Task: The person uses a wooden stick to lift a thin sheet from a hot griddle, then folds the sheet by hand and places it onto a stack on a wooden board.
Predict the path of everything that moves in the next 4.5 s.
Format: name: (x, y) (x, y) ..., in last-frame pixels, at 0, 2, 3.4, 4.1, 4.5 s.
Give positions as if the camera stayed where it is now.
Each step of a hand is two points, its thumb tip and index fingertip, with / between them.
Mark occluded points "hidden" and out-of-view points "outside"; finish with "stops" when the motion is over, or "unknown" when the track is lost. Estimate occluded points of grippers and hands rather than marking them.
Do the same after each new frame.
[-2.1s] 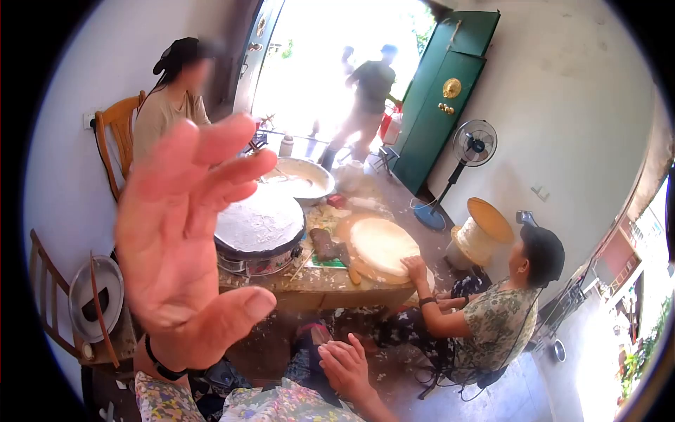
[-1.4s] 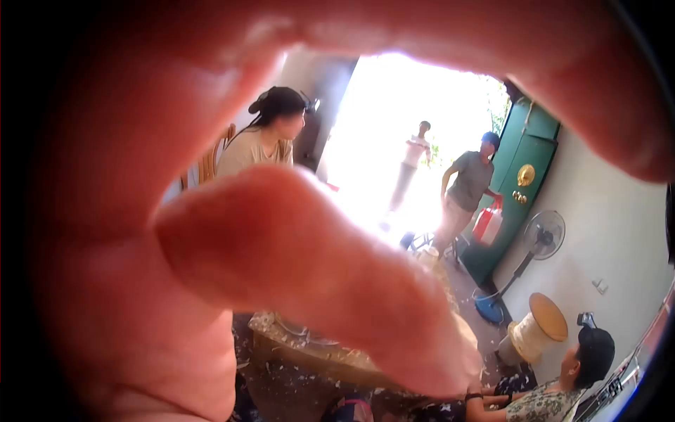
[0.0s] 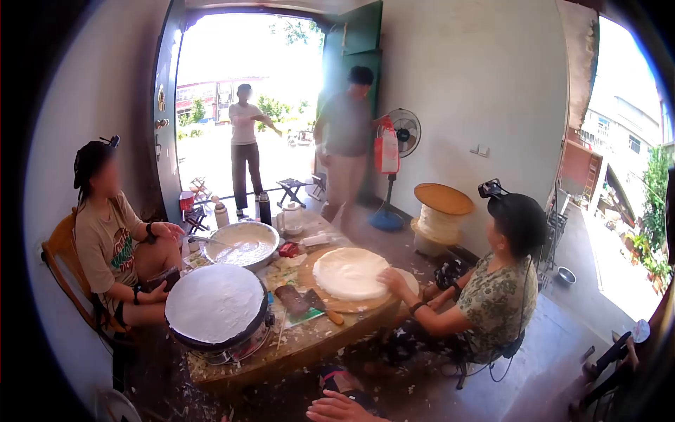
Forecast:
left hand: outside/(230, 415) outside/(228, 421) outside outside outside
right hand: outside/(309, 416) outside/(306, 410) (315, 420)/(301, 408) (320, 418)/(308, 407) (325, 399)/(314, 386)

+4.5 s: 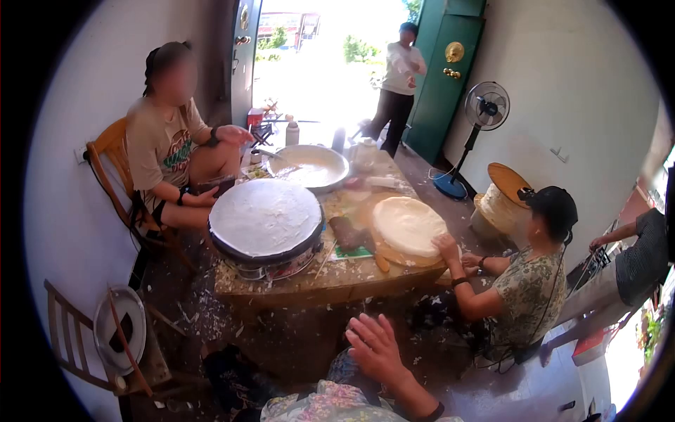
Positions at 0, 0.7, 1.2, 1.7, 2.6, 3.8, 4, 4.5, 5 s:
long flat wooden stick: (125, 346) (125, 346) (125, 346) (124, 348) (120, 351) (277, 275) (289, 265) (264, 220) (284, 205)

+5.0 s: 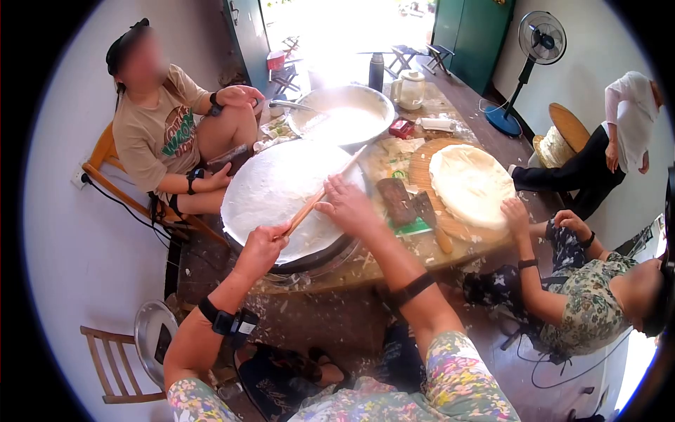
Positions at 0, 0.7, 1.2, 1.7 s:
long flat wooden stick: (307, 209) (340, 278) (375, 367) (420, 386)
left hand: (285, 237)/(288, 222) (308, 308)/(309, 284) (325, 392)/(321, 377) (332, 407)/(322, 388)
right hand: (315, 205)/(328, 179) (348, 267)/(359, 235) (441, 262)/(441, 246) (464, 276)/(451, 268)

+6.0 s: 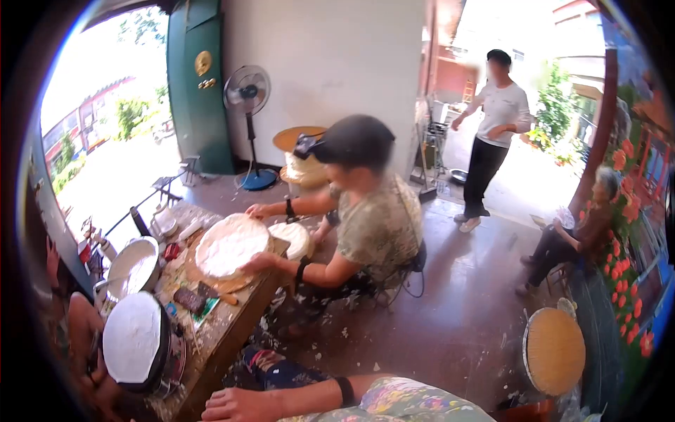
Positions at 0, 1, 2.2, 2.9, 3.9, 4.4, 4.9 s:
long flat wooden stick: hidden (131, 421) (178, 394) (178, 420) (183, 408) stops
left hand: outside/(132, 421) outside outside outside outside outside outside
right hand: outside outside/(174, 421) (169, 379)/(157, 358) (172, 413)/(158, 394) (182, 408)/(163, 379) (184, 403)/(166, 375) (182, 402)/(165, 377)

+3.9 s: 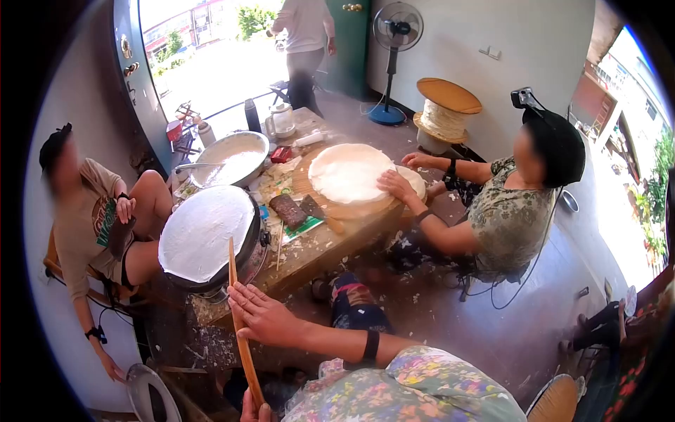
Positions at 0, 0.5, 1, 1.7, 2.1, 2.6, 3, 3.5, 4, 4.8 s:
long flat wooden stick: (239, 332) (244, 327) (246, 335) (250, 344) (253, 349) (258, 352) (266, 363) (237, 347) (173, 329) (186, 307)
left hand: (265, 403)/(253, 387) (265, 404)/(254, 387) (265, 404)/(251, 386) (268, 410)/(255, 392) (271, 411)/(257, 394) (276, 416)/(258, 399) (284, 421)/(266, 405) (262, 406)/(245, 388) (182, 365)/(178, 351) (183, 353)/(182, 336)
right hand: (240, 333)/(232, 297) (245, 330)/(239, 295) (245, 329)/(237, 296) (251, 333)/(241, 302) (254, 335)/(246, 303) (259, 339)/(250, 306) (266, 347)/(258, 314) (237, 335)/(224, 305) (169, 306)/(164, 282) (193, 296)/(188, 271)

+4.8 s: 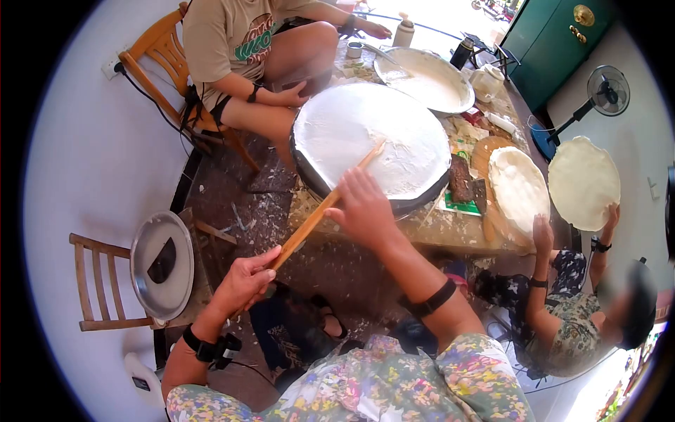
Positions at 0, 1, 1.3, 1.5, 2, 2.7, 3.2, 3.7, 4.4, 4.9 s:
long flat wooden stick: (312, 219) (344, 247) (322, 256) (364, 271) (316, 249) (291, 235) (360, 176) (361, 149) (382, 216) (373, 215)
left hand: (272, 275)/(278, 247) (309, 316)/(308, 288) (309, 331)/(302, 305) (337, 340)/(337, 314) (301, 319)/(294, 290) (288, 310)/(277, 284) (333, 233)/(335, 201) (344, 170)/(351, 155) (358, 255)/(365, 229) (339, 264)/(341, 238)
right hand: (329, 210)/(344, 178) (354, 241)/(365, 205) (323, 245)/(333, 205) (366, 256)/(382, 215) (319, 231)/(327, 194) (285, 218)/(295, 184) (370, 156)/(388, 128) (381, 128)/(391, 116) (406, 192)/(417, 171) (388, 191)/(402, 168)

